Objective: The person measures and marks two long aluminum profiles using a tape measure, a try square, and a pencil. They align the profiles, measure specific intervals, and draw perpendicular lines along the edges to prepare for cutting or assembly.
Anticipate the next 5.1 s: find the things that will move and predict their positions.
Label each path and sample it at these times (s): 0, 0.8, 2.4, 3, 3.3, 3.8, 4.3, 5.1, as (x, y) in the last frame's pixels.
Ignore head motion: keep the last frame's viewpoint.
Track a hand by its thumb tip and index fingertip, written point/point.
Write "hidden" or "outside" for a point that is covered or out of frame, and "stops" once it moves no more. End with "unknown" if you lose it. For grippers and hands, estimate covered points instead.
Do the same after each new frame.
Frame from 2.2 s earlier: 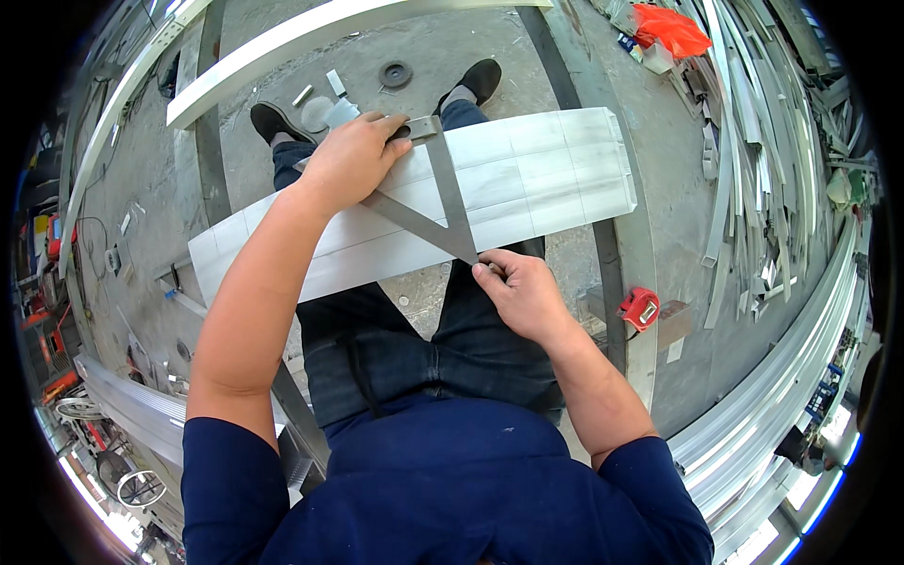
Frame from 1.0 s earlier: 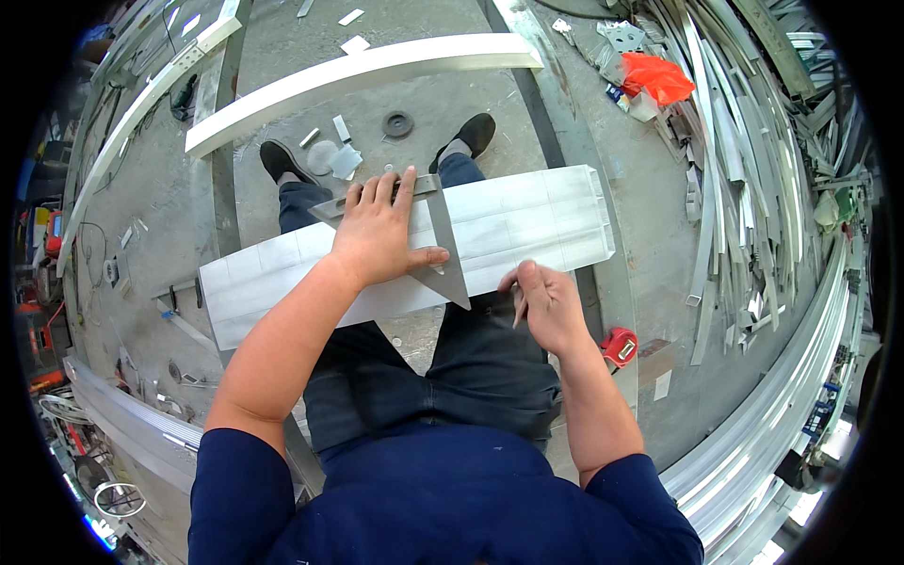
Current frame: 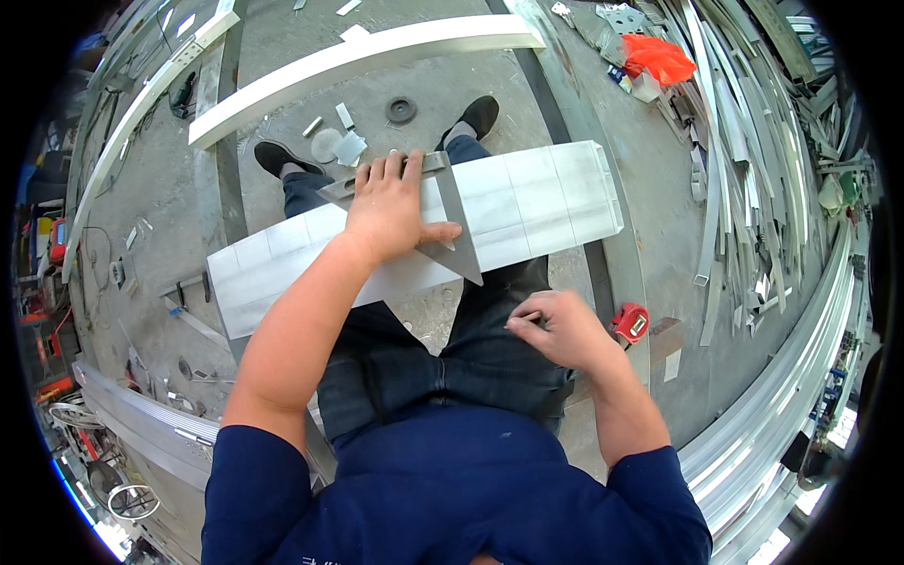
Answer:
metal triangular try square: (424, 209) (374, 226) (376, 225) (379, 224) (344, 230) (334, 238) stops
short wooden pencil: (525, 319) (440, 299) (440, 223) (488, 342) (463, 337) (449, 311) stops
left hand: (450, 232)/(414, 150) (370, 190)/(372, 167) (407, 238)/(368, 163) (405, 228)/(370, 162) (340, 192)/(335, 172) (327, 202)/(329, 182) stops
right hand: (515, 318)/(514, 313) (428, 302)/(430, 310) (431, 227)/(429, 212) (477, 351)/(479, 343) (454, 345)/(452, 333) (433, 321)/(433, 313) stops

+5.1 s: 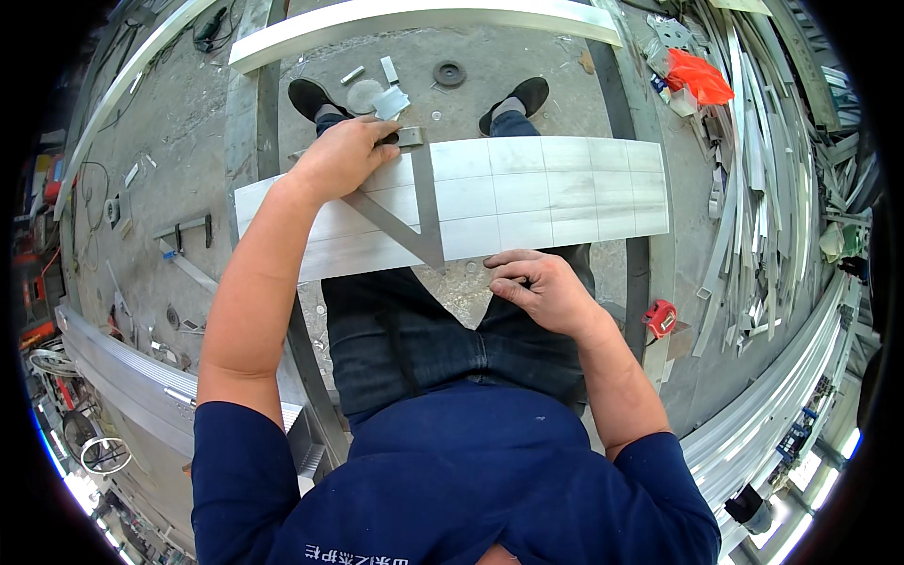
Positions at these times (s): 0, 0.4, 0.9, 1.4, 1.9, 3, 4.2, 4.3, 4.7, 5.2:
metal triangular try square: (393, 188) (392, 188) (396, 190) (399, 191) (400, 192) (349, 200) (353, 199) (354, 199) (334, 202) (306, 211)
short wooden pencil: (511, 281) (513, 281) (502, 281) (463, 188) (489, 322) (509, 193) (425, 307) (438, 259) (450, 193) (452, 195)
left hand: (392, 148)/(394, 126) (392, 148)/(393, 127) (421, 210)/(391, 121) (426, 210)/(395, 120) (426, 203)/(397, 122) (357, 177)/(342, 136) (381, 204)/(348, 134) (380, 204)/(347, 133) (340, 160)/(336, 136) (309, 168)/(307, 148)
right hand: (493, 289)/(493, 283) (494, 288)/(494, 283) (490, 271)/(492, 281) (459, 192)/(453, 175) (494, 330)/(486, 319) (498, 254)/(500, 207) (444, 337)/(421, 322) (448, 300)/(427, 274) (455, 263)/(436, 210) (454, 264)/(437, 212)

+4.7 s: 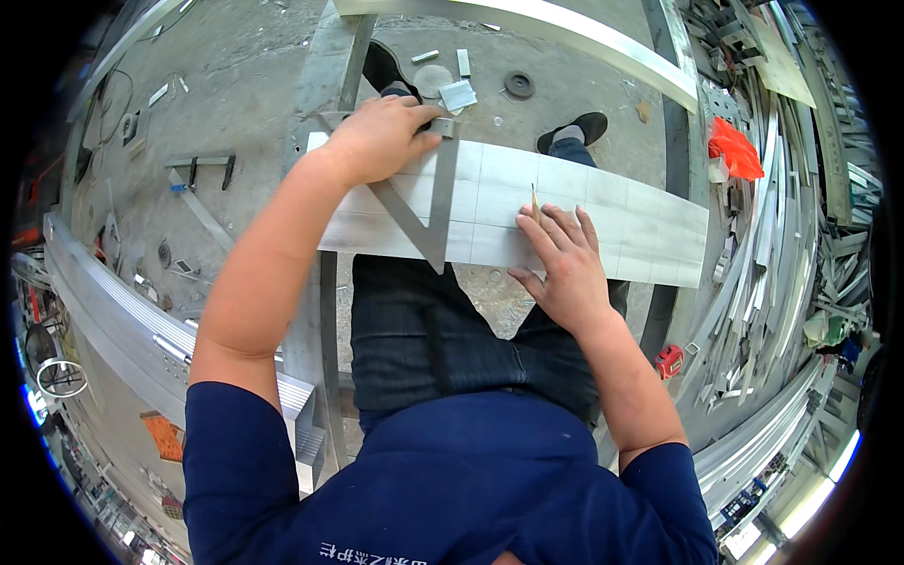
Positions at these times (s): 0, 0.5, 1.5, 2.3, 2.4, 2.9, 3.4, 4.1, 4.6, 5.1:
metal triangular try square: (412, 179) (378, 179) (384, 179) (381, 180) (382, 179) (383, 179) (334, 177) stops
short wooden pencil: (535, 205) (538, 207) (540, 203) (440, 190) (440, 205) (498, 198) (496, 200) (498, 201) hidden hidden
left hand: (435, 139)/(432, 113) (398, 136)/(395, 115) (400, 184)/(397, 109) (401, 188)/(397, 110) (400, 189)/(398, 110) (400, 174)/(398, 111) (344, 133)/(349, 109) (335, 136)/(345, 114) (338, 137)/(348, 114) (344, 179)/(347, 111)
right hand: (519, 272)/(522, 217) (519, 273)/(522, 219) (521, 273)/(525, 217) (435, 201)/(431, 181) (433, 216)/(428, 198) (482, 273)/(478, 214) (489, 271)/(483, 216) (491, 271)/(484, 213) unknown

